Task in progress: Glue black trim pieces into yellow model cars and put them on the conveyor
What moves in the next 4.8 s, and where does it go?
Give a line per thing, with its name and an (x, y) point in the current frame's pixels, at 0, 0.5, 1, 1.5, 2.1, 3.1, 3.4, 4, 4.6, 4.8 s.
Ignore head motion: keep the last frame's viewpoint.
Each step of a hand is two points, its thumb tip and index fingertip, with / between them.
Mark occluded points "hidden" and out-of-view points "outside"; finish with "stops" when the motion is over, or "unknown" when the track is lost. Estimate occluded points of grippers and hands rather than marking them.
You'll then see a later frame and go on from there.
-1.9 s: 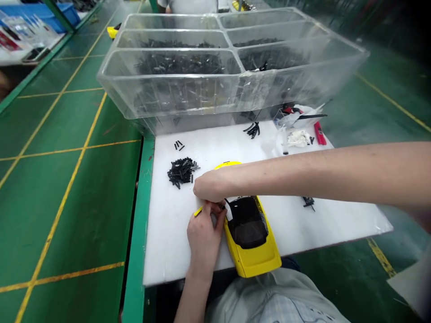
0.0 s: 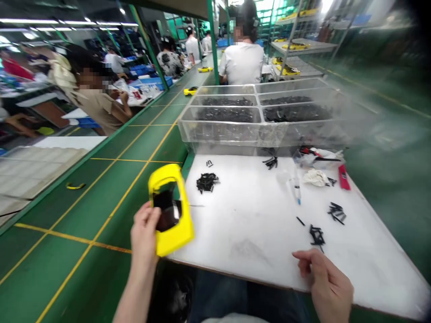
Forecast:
yellow model car: (170, 209) (124, 221) (51, 240) hidden hidden hidden hidden hidden hidden hidden
small black plastic piece: hidden hidden hidden hidden hidden (289, 237) (286, 239) (287, 238) (282, 235) (253, 214)

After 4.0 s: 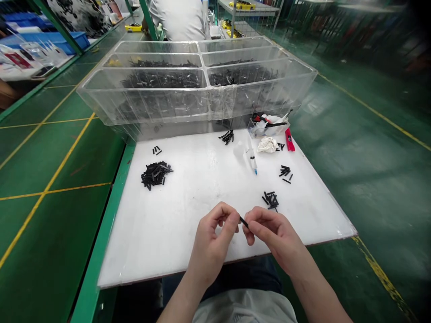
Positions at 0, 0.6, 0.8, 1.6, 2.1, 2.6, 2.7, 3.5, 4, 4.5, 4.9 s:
small black plastic piece: (244, 222) (239, 220) (207, 203) hidden hidden hidden hidden hidden hidden hidden hidden
small black plastic piece: hidden hidden hidden (267, 197) (234, 224) (234, 223) (233, 224) hidden hidden hidden hidden
small black plastic piece: hidden hidden hidden hidden hidden hidden hidden (289, 174) (243, 221) (237, 229) (268, 202)
left hand: (236, 211)/(235, 229) (241, 219)/(240, 228) (206, 204)/(204, 207) (225, 208)/(230, 215) (230, 211)/(228, 229) (221, 207)/(231, 226) (225, 210)/(229, 227) (224, 204)/(225, 214) (237, 216)/(241, 231) (231, 222)/(231, 236) (229, 208)/(230, 218)
right hand: (247, 222)/(247, 233) (241, 226)/(243, 239) (255, 206)/(253, 212) (270, 198)/(267, 200) (243, 213)/(237, 224) (237, 224)/(239, 233) (236, 225)/(239, 236) (290, 175)/(292, 178) (248, 225)/(240, 225) (245, 222)/(241, 237) (270, 202)/(272, 213)

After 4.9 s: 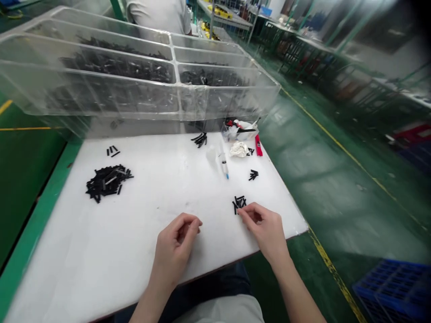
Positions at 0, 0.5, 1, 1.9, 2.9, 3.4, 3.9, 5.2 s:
small black plastic piece: hidden hidden (222, 235) (217, 238) (95, 179) hidden hidden hidden
small black plastic piece: hidden hidden hidden hidden hidden (256, 180) (229, 245) (208, 239)
left hand: (197, 220)/(199, 230) (200, 222)/(200, 233) (215, 223)/(216, 245) (208, 246)/(213, 256) (103, 188)/(97, 190) (177, 217)/(175, 226) (228, 224)/(230, 241) (210, 234)/(207, 242)
right hand: (239, 209)/(242, 219) (252, 178)/(248, 181) (224, 236)/(223, 236) (224, 231)/(221, 232) (256, 177)/(258, 178) (259, 179)/(260, 180) (240, 245)/(232, 256) (210, 244)/(212, 254)

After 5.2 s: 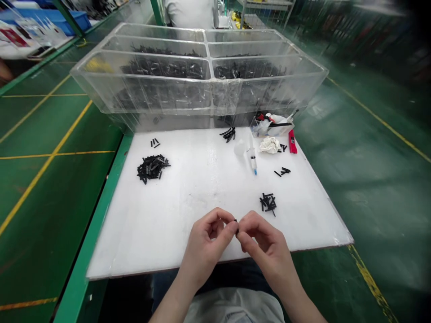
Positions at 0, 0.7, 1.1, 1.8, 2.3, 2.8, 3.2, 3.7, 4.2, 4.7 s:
small black plastic piece: hidden hidden (275, 172) (229, 186) (228, 188) (228, 188) (226, 192) hidden hidden hidden
small black plastic piece: hidden hidden hidden hidden hidden hidden hidden hidden (284, 170) (258, 182)
left hand: (238, 221)/(234, 229) (158, 169)/(155, 171) (165, 172)/(166, 174) (228, 178)/(223, 190) (225, 178)/(219, 191) (228, 178)/(220, 192) (228, 177)/(219, 194) (156, 154)/(155, 166) (166, 153)/(163, 166) (220, 175)/(220, 186)
right hand: (239, 230)/(239, 240) (274, 184)/(271, 189) (277, 170)/(275, 175) (229, 187)/(233, 189) (231, 191)/(232, 191) (231, 192)/(233, 191) (227, 197)/(231, 200) (237, 193)/(234, 193) (291, 171)/(284, 171) (262, 178)/(262, 177)

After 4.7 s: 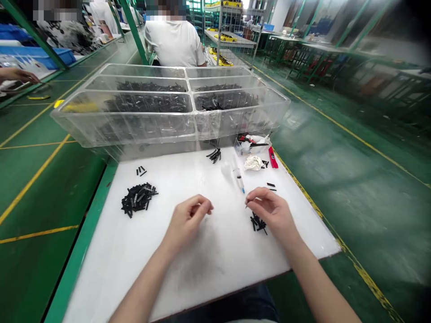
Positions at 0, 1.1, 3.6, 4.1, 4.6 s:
yellow model car: (77, 106) (77, 106) hidden outside outside
small black plastic piece: (246, 205) (224, 217) hidden hidden hidden
left hand: (210, 202)/(211, 213) (219, 210)/(220, 227) unknown
right hand: (249, 201)/(249, 200) (227, 219)/(228, 219) unknown

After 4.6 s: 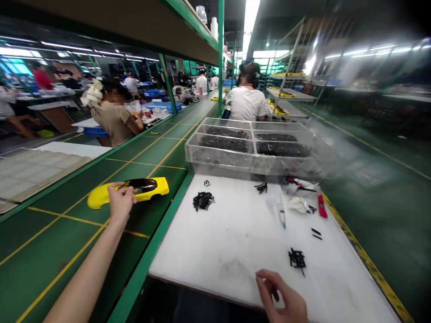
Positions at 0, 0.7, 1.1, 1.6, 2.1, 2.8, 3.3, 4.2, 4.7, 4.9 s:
yellow model car: (129, 191) (242, 235) stops
glue syringe with blue tip: (282, 214) (305, 212) (310, 267) (273, 258) (272, 259) (295, 267) (294, 266) (298, 216) (296, 220) (296, 220)
left hand: (136, 181)/(131, 180) (247, 218)/(237, 212) (232, 240)/(227, 228) stops
right hand: (265, 276)/(264, 277) (297, 212)/(301, 208) (330, 259)/(311, 276) (279, 244)/(274, 257) (276, 246)/(273, 260) (295, 251)/(295, 267) (293, 251)/(293, 264) (310, 207)/(296, 216) (248, 185)/(251, 183) (247, 184)/(249, 182)

